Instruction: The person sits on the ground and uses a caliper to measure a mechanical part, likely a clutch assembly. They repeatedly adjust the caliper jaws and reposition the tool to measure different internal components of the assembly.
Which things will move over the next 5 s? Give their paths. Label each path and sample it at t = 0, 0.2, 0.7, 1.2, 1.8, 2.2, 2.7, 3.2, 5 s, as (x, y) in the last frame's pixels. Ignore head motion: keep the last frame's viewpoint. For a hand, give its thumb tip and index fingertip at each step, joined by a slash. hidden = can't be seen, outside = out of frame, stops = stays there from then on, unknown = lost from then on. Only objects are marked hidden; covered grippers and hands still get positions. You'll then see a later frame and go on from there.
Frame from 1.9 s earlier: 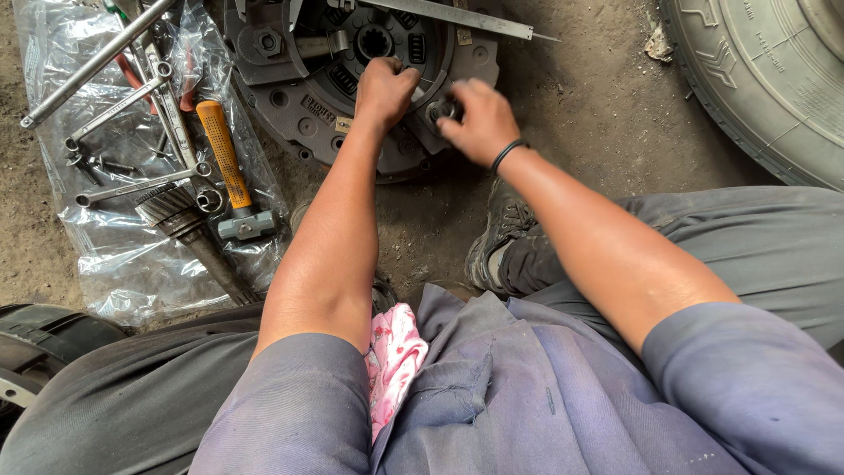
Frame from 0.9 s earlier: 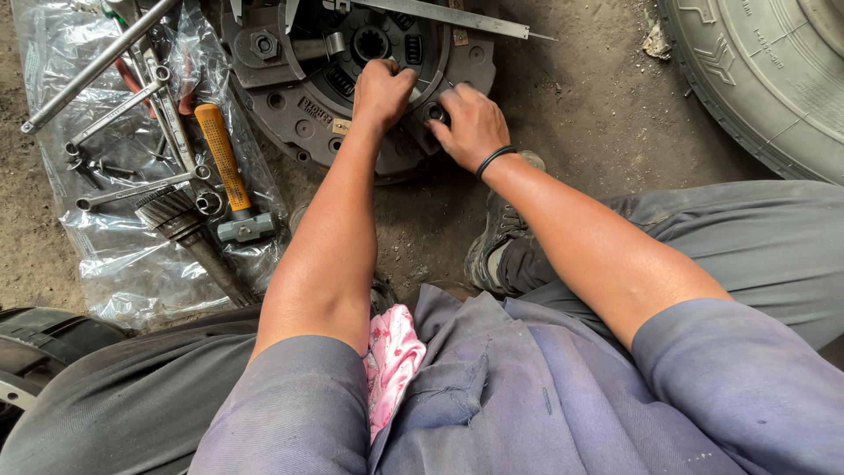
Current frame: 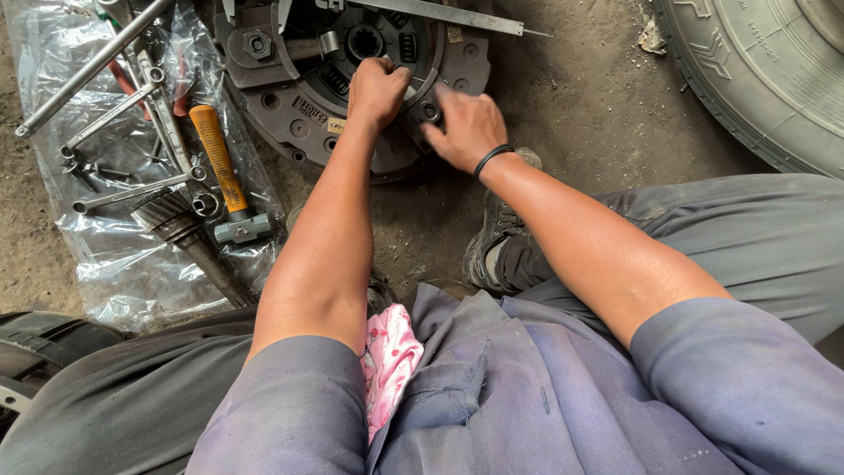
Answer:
steel hex nut: (430, 112) (430, 111) (429, 111) (429, 112) (430, 112) (449, 110) stops
left hand: (403, 72)/(394, 88) (403, 72)/(396, 87) (403, 72)/(394, 88) (403, 72)/(393, 89) (405, 71)/(394, 87) (387, 50)/(394, 71) (278, 37)/(283, 53) (314, 39)/(318, 52) unknown
right hand: (426, 124)/(442, 97) (427, 123)/(443, 86) (428, 123)/(441, 88) (430, 122)/(434, 96) (431, 124)/(436, 96) (440, 90)/(455, 74) (498, 40)/(500, 15) (495, 54)/(502, 32) (464, 9)/(466, 3)

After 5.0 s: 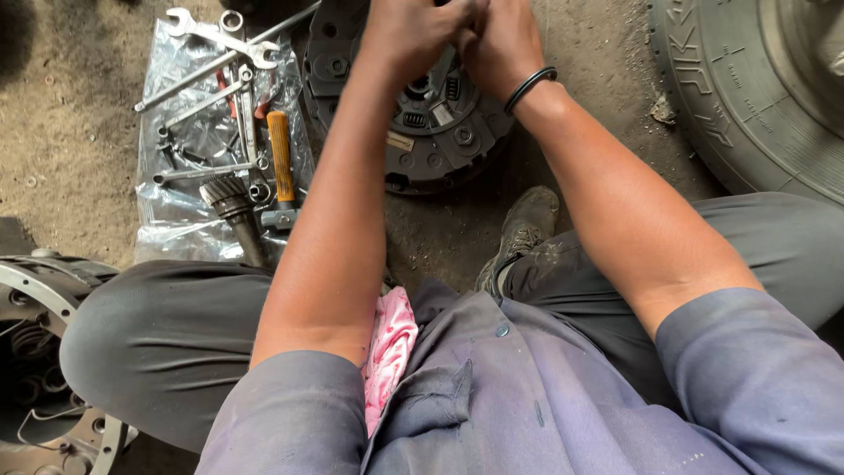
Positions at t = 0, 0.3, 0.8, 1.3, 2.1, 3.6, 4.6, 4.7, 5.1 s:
steel vernier caliper: hidden (458, 22) (431, 35) (420, 45) (422, 48) (435, 51) (418, 48) (416, 49) (410, 44)
right hand: (468, 30)/(470, 25) (449, 24)/(470, 50) (433, 10)/(446, 32) (431, 17)/(441, 40) (439, 17)/(445, 45) (472, 32)/(463, 40) (441, 25)/(449, 46) (436, 26)/(449, 49) (424, 16)/(443, 43)

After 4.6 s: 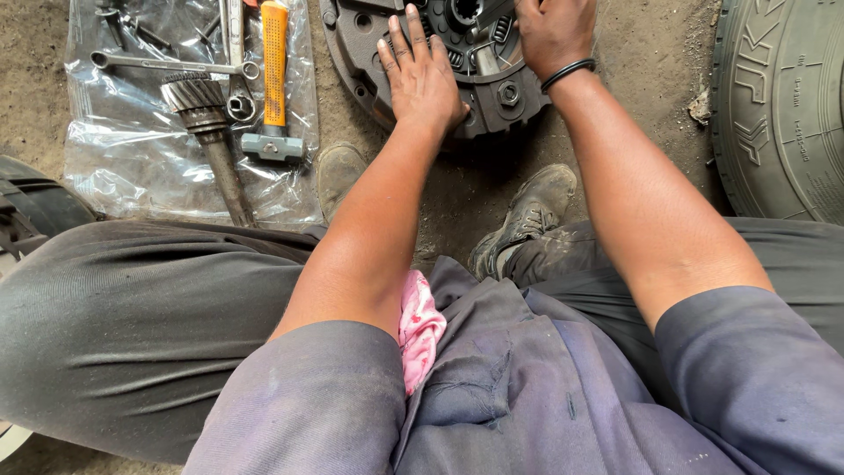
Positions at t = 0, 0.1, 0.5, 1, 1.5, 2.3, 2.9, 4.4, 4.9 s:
steel vernier caliper: (496, 11) (494, 11) (495, 5) outside outside outside outside stops
left hand: (465, 106)/(428, 30) (464, 106)/(428, 30) (469, 108)/(429, 31) (470, 110)/(432, 31) (469, 111)/(430, 34) (466, 105)/(430, 42) (500, 39)/(465, 25) (480, 36)/(472, 47) (477, 34)/(476, 47)
right hand: outside/(525, 14) outside/(525, 19) outside/(525, 11) outside (542, 2)/outside (536, 14)/outside (488, 111)/(516, 99) (498, 97)/(512, 93) (489, 101)/(506, 90)

